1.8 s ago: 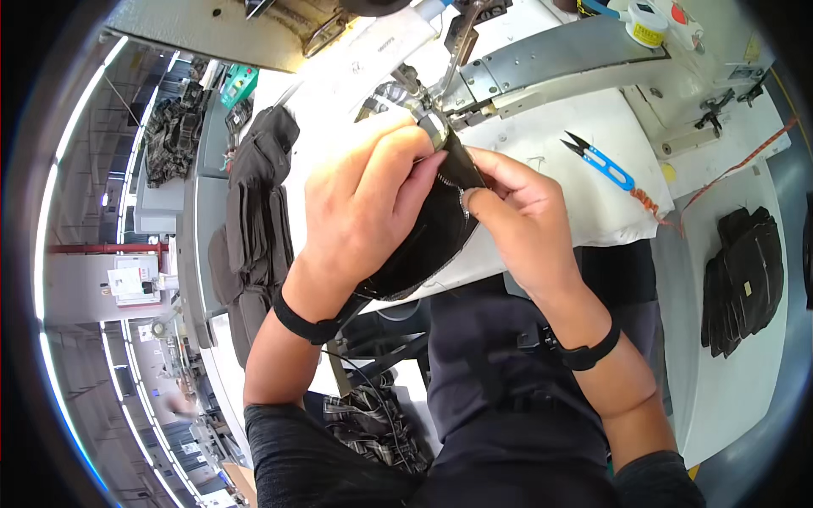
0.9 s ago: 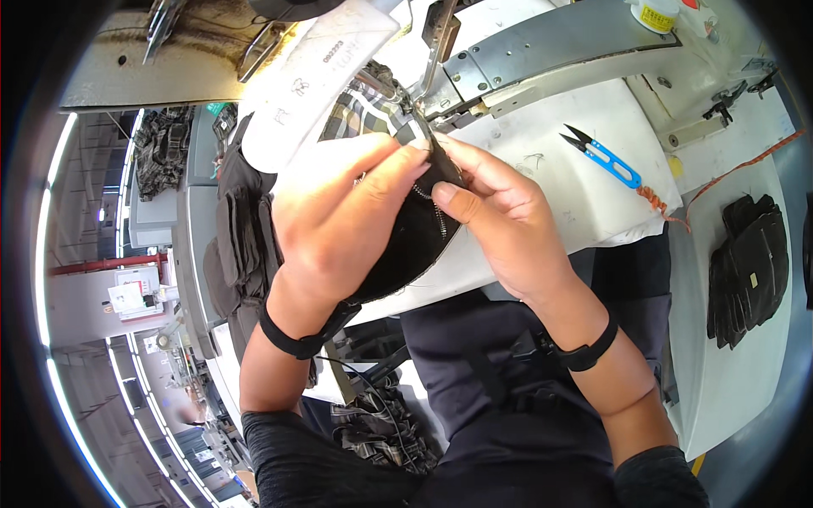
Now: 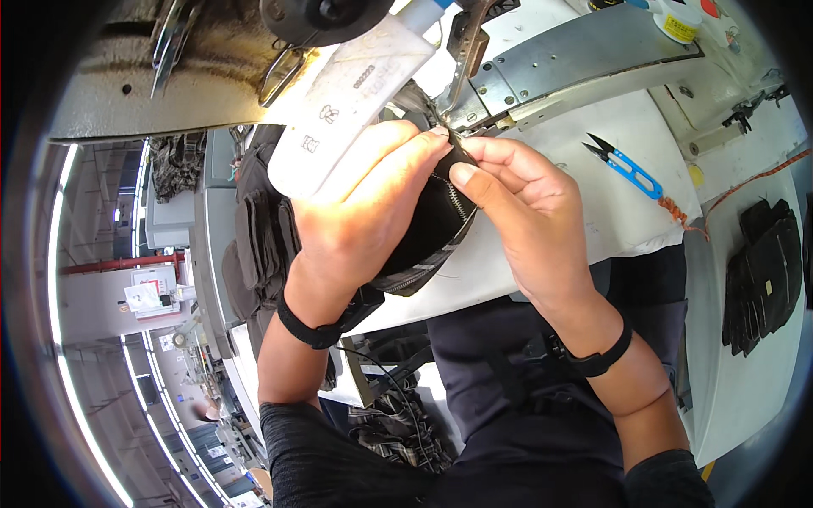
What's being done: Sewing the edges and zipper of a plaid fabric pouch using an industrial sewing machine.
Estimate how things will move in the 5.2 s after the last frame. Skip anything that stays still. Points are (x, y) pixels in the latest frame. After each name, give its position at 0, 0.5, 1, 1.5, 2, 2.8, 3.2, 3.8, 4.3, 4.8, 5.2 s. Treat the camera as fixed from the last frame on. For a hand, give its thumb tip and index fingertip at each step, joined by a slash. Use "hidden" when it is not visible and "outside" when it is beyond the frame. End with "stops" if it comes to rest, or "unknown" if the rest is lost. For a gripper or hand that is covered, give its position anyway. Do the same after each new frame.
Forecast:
plaid fabric pouch: (406, 203) (408, 203) (409, 214) (409, 208) (412, 214) (411, 227) (414, 232) (409, 227) (409, 223) (427, 221) (412, 204)
left hand: (429, 153)/(429, 135) (371, 199)/(388, 159) (412, 158)/(423, 135) (400, 156)/(426, 134) (418, 157)/(430, 138) (401, 140)/(397, 123) (412, 164)/(425, 137) (400, 158)/(407, 135) (398, 162)/(403, 136) (421, 168)/(432, 142) (447, 161)/(445, 142)
right hand: (460, 172)/(449, 149) (454, 162)/(447, 143) (437, 150)/(460, 147) (467, 191)/(466, 157) (455, 165)/(458, 151) (434, 146)/(462, 173) (438, 155)/(460, 171) (433, 198)/(435, 145) (432, 176)/(445, 156) (468, 191)/(458, 166) (465, 174)/(454, 150)

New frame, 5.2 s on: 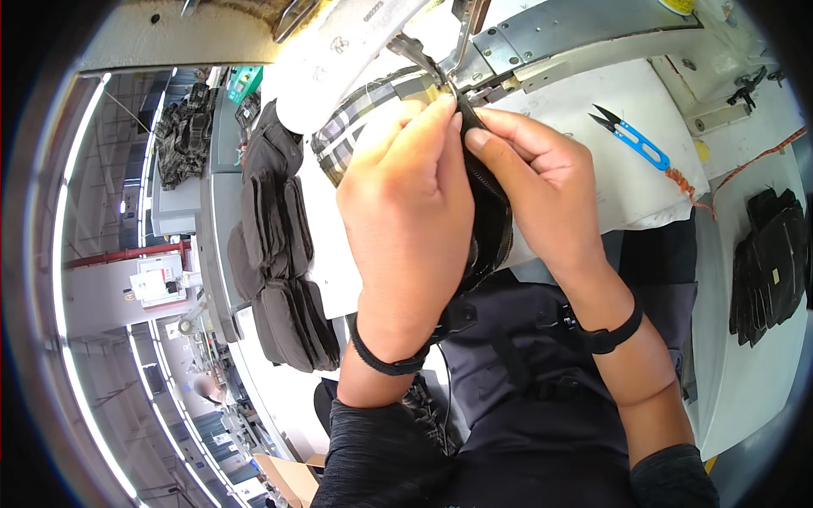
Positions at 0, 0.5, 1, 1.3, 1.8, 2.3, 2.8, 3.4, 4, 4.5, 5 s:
plaid fabric pouch: (419, 165) (426, 151) (414, 167) (421, 169) (424, 178) (432, 179) (432, 180) (437, 173) (434, 175) stops
left hand: (455, 120)/(452, 102) (463, 214)/(460, 157) (484, 251)/(490, 215) (499, 245)/(493, 226) (463, 167)/(465, 150) (477, 170)/(466, 160) (480, 182)/(487, 156) (452, 228)/(442, 220) (486, 207)/(490, 196) (534, 351)/(502, 346) (490, 177)/(488, 164)
right hand: (473, 136)/(462, 115) (525, 200)/(507, 161) (520, 227)/(504, 188) (524, 218)/(507, 168) (520, 224)/(490, 165) (515, 225)/(483, 172) (514, 227)/(488, 170) (519, 219)/(496, 172) (523, 232)/(510, 175) (527, 214)/(511, 168) (524, 226)/(512, 164)

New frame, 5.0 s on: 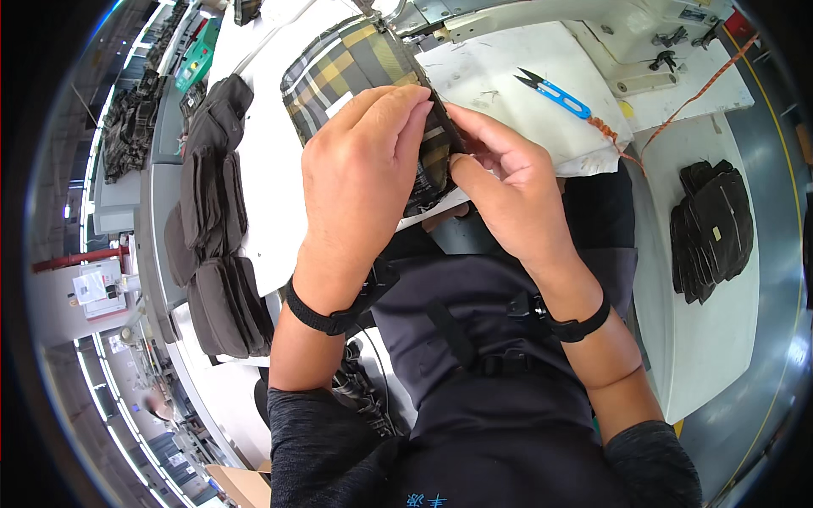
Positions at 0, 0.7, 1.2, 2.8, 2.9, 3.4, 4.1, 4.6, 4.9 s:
plaid fabric pouch: (372, 114) (373, 105) (362, 111) (345, 72) (342, 71) (344, 56) (346, 65) stops
left hand: (420, 109)/(419, 98) (426, 195)/(432, 137) (418, 163)/(427, 138) (379, 87)/(390, 67) (372, 73)/(385, 56) (368, 72)/(375, 52) (385, 88)/(390, 66) (379, 76)/(385, 53) (385, 62)/(387, 39)
right hand: (453, 157)/(441, 106) (453, 149)/(433, 110) (446, 142)/(428, 109) (408, 88)/(389, 65) (404, 82)/(390, 64) (384, 80)/(390, 64) (401, 106)/(391, 78) (399, 80)/(397, 57) (392, 68)/(397, 64)

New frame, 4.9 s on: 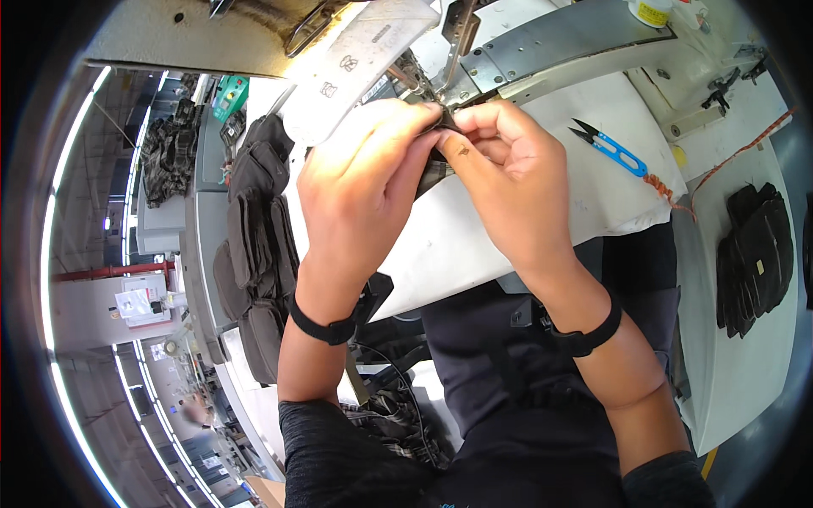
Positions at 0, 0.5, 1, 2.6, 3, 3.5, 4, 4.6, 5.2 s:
plaid fabric pouch: (387, 140) (388, 141) (411, 150) (398, 162) (382, 163) (404, 159) (405, 175) (400, 186) (375, 171)
left hand: (432, 134)/(433, 110) (403, 193)/(382, 167) (411, 120)/(408, 100) (396, 144)/(413, 119) (426, 140)/(428, 122) (432, 124)/(427, 107) (414, 143)/(411, 120) (373, 138)/(392, 122) (432, 170)/(423, 139)
right hand: (440, 138)/(445, 131) (438, 136)/(449, 137) (440, 168)/(460, 140) (435, 155)/(438, 139) (439, 141)/(443, 134) (438, 137)/(444, 132) (445, 166)/(467, 151) (459, 187)/(434, 137) (446, 185)/(441, 143)

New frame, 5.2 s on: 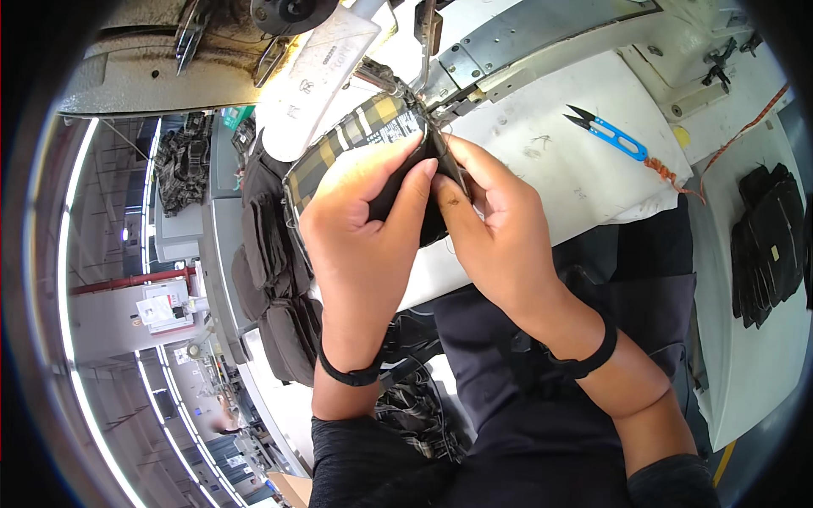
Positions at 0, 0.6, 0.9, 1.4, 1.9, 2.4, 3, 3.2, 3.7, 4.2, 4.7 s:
plaid fabric pouch: (368, 171) (342, 174) (343, 171) (398, 175) (389, 167) (382, 163) (401, 170) (398, 174) (376, 181) (391, 211) (413, 216)
left hand: (423, 166)/(412, 137) (416, 150)/(414, 127) (415, 134)/(413, 113) (393, 165)/(409, 125) (434, 177)/(434, 151) (415, 137)/(413, 120) (400, 152)/(396, 128) (387, 148)/(395, 124) (374, 150)/(409, 120) (399, 144)/(406, 118) (403, 139)/(401, 120)
right hand: (439, 180)/(432, 140) (441, 168)/(420, 139) (437, 154)/(422, 127) (453, 175)/(447, 143) (461, 193)/(450, 165) (441, 143)/(440, 134) (428, 141)/(445, 125) (424, 146)/(437, 133) (423, 155)/(426, 150) (430, 149)/(436, 154) (430, 132)/(456, 146)

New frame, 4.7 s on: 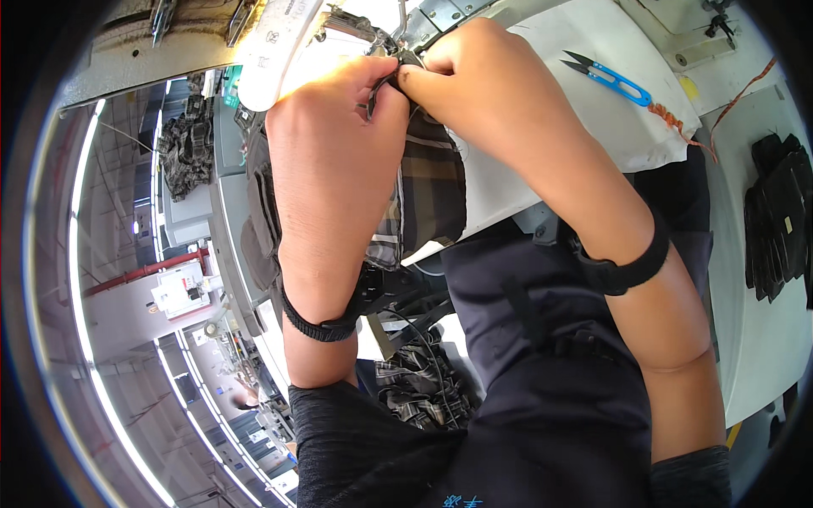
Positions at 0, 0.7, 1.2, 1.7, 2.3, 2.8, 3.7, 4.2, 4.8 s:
plaid fabric pouch: (404, 165) (395, 163) (415, 173) (422, 152) (412, 145) (403, 158) (405, 166) (395, 144) (358, 110)
left hand: (387, 87)/(385, 70) (381, 80)/(383, 70) (396, 75)/(389, 67) (415, 100)/(406, 75) (356, 183)/(343, 159) (375, 213)/(370, 173) (357, 276)/(387, 209) (382, 238)/(375, 190) (329, 175)/(350, 140)
right hand: (417, 81)/(446, 94) (411, 78)/(435, 96) (414, 85)/(434, 99) (437, 85)/(444, 117) (434, 120)/(434, 117) (428, 75)/(433, 81) (468, 163)/(456, 143) (460, 127)/(454, 116) (425, 79)/(425, 84)

